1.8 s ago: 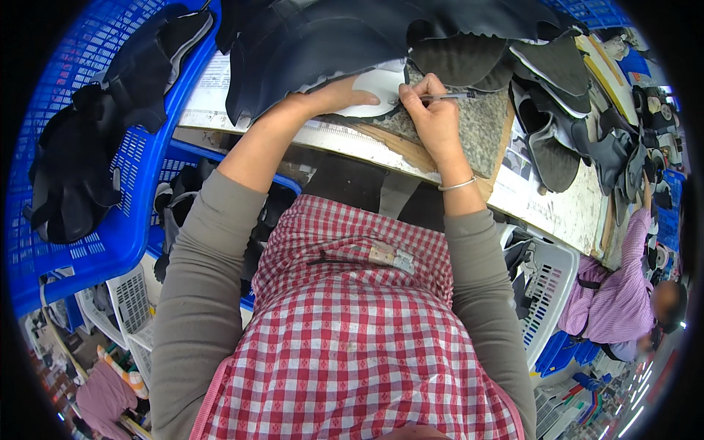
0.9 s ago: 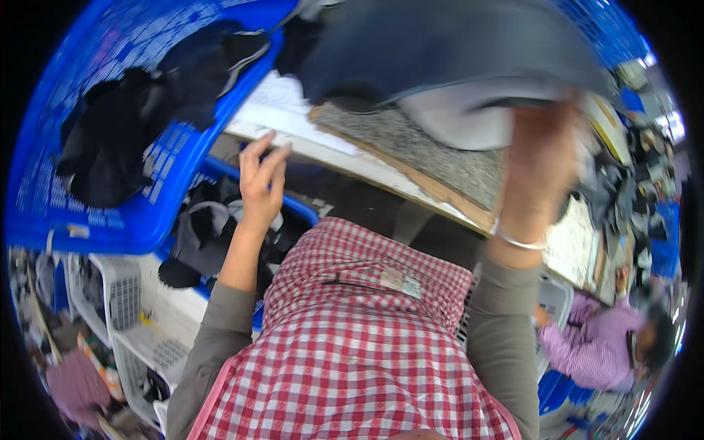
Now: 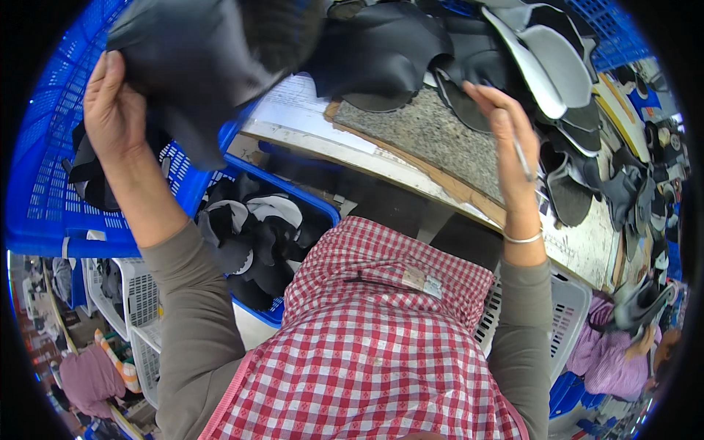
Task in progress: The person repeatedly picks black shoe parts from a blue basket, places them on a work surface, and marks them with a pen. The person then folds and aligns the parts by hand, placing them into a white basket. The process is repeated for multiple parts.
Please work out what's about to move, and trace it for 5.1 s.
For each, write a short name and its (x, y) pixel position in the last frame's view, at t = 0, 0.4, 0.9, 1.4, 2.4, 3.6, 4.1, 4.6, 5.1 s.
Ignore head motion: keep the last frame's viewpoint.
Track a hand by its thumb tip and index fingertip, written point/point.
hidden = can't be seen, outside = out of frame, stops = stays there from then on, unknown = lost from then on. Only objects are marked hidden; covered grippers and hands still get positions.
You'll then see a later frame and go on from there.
ballpoint pen: (521, 157) (481, 100) (526, 165) (492, 160) (512, 171) (491, 189) (496, 191) (501, 191) (494, 191)
black shoe upper with white lining: (209, 60) (408, 107) (398, 95) (393, 99) (446, 65) (307, 7) outside (283, 15) (283, 15)
left hand: (117, 59)/(124, 40) (380, 49)/(382, 10) (445, 160)/(437, 136) (447, 139)/(431, 131) (372, 35)/(403, 6) outside outside (201, 43)/(180, 43) (197, 52)/(182, 55)
right hand: (495, 109)/(482, 89) (456, 106)/(473, 101) (504, 139)/(496, 135) (457, 142)/(467, 152) (479, 153)/(485, 164) (455, 166)/(458, 172) (462, 166)/(465, 173) (470, 165)/(469, 176) (465, 166)/(464, 173)

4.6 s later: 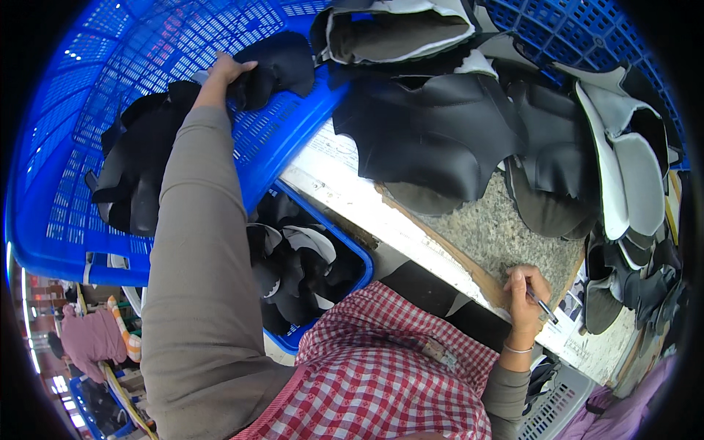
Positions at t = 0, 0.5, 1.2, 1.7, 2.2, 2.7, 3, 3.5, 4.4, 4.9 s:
ballpoint pen: (539, 302) (532, 298) (533, 288) (562, 275) (555, 288) (556, 261) (554, 257) (544, 247) (548, 276) (547, 280)
black shoe upper with white lining: (269, 68) (273, 68) (153, 37) (447, 176) (485, 203) (482, 199) (488, 205) (480, 206) (470, 227) (463, 145)
left hand: (251, 53)/(228, 50) (246, 61)/(230, 61) (161, 61)/(148, 55) (424, 228)/(445, 214) (493, 227)/(506, 210) (493, 220)/(504, 202) (495, 211)/(505, 196) (491, 196)/(501, 192) (435, 329)/(451, 283) (276, 37)/outside
right hand: (517, 269)/(513, 277) (512, 266)/(509, 271) (513, 258)/(506, 263) (571, 259)/(559, 252) (540, 253)/(538, 253) (522, 241)/(524, 248) (522, 238)/(525, 243) (512, 234)/(517, 237) (538, 241)/(529, 237) (534, 246)/(523, 243)

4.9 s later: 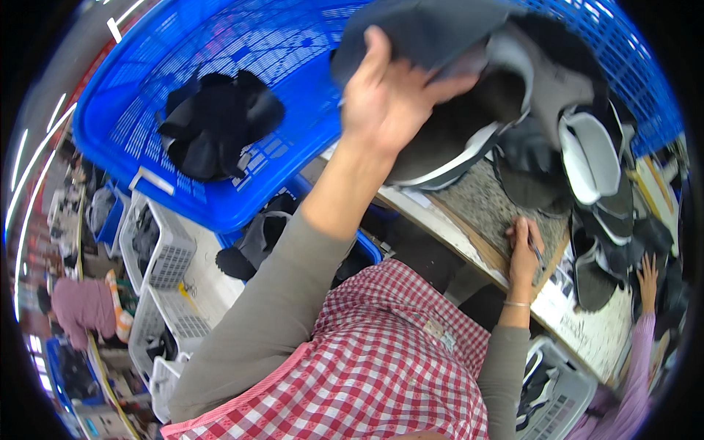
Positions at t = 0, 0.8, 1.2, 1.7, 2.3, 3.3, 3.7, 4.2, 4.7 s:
ballpoint pen: (536, 251) (519, 253) (509, 236) (510, 223) (496, 232) (514, 257) (508, 259) (510, 259) (453, 215)
black shoe upper with white lining: (445, 88) (432, 155) (446, 125) (437, 130) stops
black shoe upper with white lining: (218, 126) (218, 126) (218, 126) (218, 126) (218, 126) (218, 126) (219, 117) (237, 116) (303, 162)
left hand: (367, 40)/(419, 22) (389, 170)/(388, 123) (417, 124)/(411, 90) (387, 175)/(389, 151) (351, 258)/(352, 248) (308, 221)/(308, 211) (221, 145)/(188, 155) (186, 77)/(194, 91) (351, 114)/(352, 143)
right hand: (521, 219)/(512, 220) (505, 222)/(502, 221) (501, 216)/(499, 217) (504, 210)/(501, 209) (490, 220)/(493, 217) (508, 229)/(508, 223) (504, 234)/(505, 229) (503, 235)/(504, 228) (425, 201)/(460, 154)

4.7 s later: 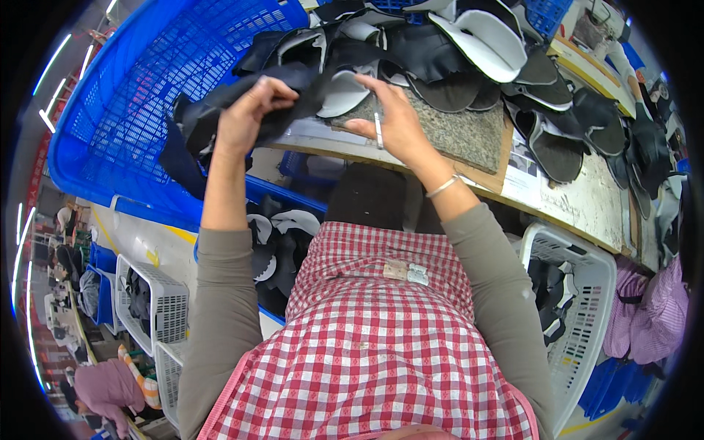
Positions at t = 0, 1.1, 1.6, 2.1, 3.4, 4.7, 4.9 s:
ballpoint pen: (378, 130) (479, 67) (473, 124) (477, 147) (427, 162) (445, 159) (447, 158)
black shoe upper with white lining: (231, 121) (396, 67) (484, 98) (506, 97) (451, 79) (426, 97) (433, 97)
left hand: (260, 80)/(269, 102) (192, 140)/(183, 134) (644, 217)/(632, 232) (523, 184)/(519, 184) (395, 102)/(416, 71) (392, 131)/(391, 113) (407, 124)/(407, 107)
right hand: (349, 128)/(361, 79) (449, 56)/(452, 58) (461, 116)/(476, 99) (472, 132)/(485, 120) (419, 148)/(422, 138) (429, 140)/(431, 134) (431, 144)/(427, 141)

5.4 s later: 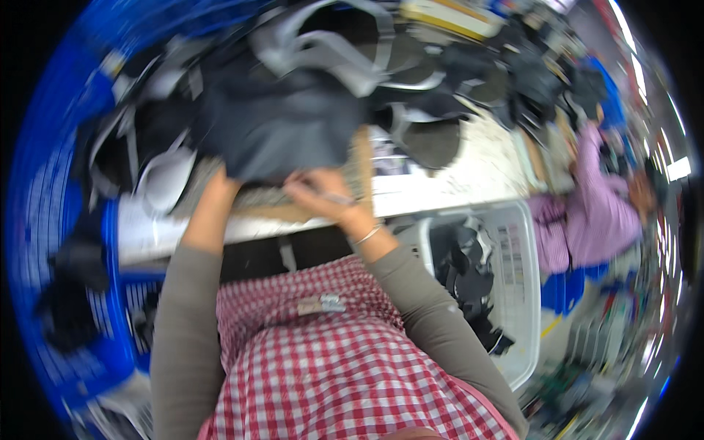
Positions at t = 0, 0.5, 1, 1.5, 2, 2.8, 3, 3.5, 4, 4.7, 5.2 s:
ballpoint pen: (333, 198) (327, 162) (335, 162) (336, 168) (341, 178) (380, 203) (328, 182) (281, 184) (284, 161) (284, 161) (312, 142)
black shoe upper with white lining: (119, 148) (119, 148) (119, 148) (119, 148) (125, 160) (104, 169) stops
black shoe upper with white lining: (280, 121) (298, 113) (296, 112) (254, 93) (337, 106) stops
black shoe upper with white lining: (83, 255) (83, 255) (83, 255) (83, 255) (83, 255) (40, 219) (172, 153) (204, 167) (207, 146) (201, 139) (214, 168)
left hand: (274, 158)/(270, 136) (289, 146)/(287, 126) (293, 157)/(292, 137) (177, 132)/(215, 100) (93, 111)/(102, 107) unknown
right hand: (288, 188)/(292, 180) (298, 166)/(307, 164) (301, 172)/(308, 171) (299, 193)/(315, 197) (302, 192)/(318, 196) (334, 193)/(330, 172) (273, 171)/(283, 137) (252, 168)/(251, 154) (248, 168)/(262, 168) (248, 166)/(262, 169) (293, 139)/(299, 152)

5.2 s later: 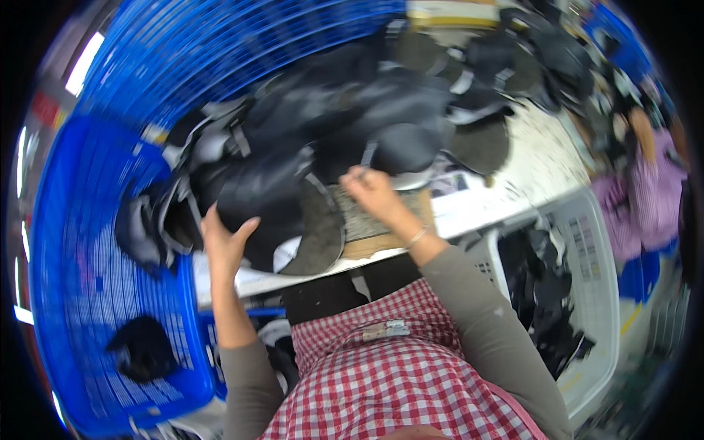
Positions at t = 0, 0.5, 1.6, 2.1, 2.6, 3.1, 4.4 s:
ballpoint pen: (362, 176) hidden (359, 191) (356, 202) (355, 207) (357, 208) (360, 189)
black shoe upper with white lining: (275, 214) (129, 146) (143, 156) stops
black shoe upper with white lining: (143, 349) hidden (146, 340) (149, 333) (153, 329) (154, 318) (261, 215)
left hand: (251, 219)/(221, 200) (92, 159)/(89, 146) (154, 361)/(147, 362) (137, 355)/(126, 350) (148, 353)/(127, 339) (162, 341)/(152, 320) (326, 233)/(308, 209)
right hand: (342, 177)/(352, 188) (331, 179)/(337, 187) (334, 191)/(333, 197) (333, 201)/(333, 203) (332, 208)/(333, 204) (334, 207)/(335, 203) (332, 184)/(331, 171)

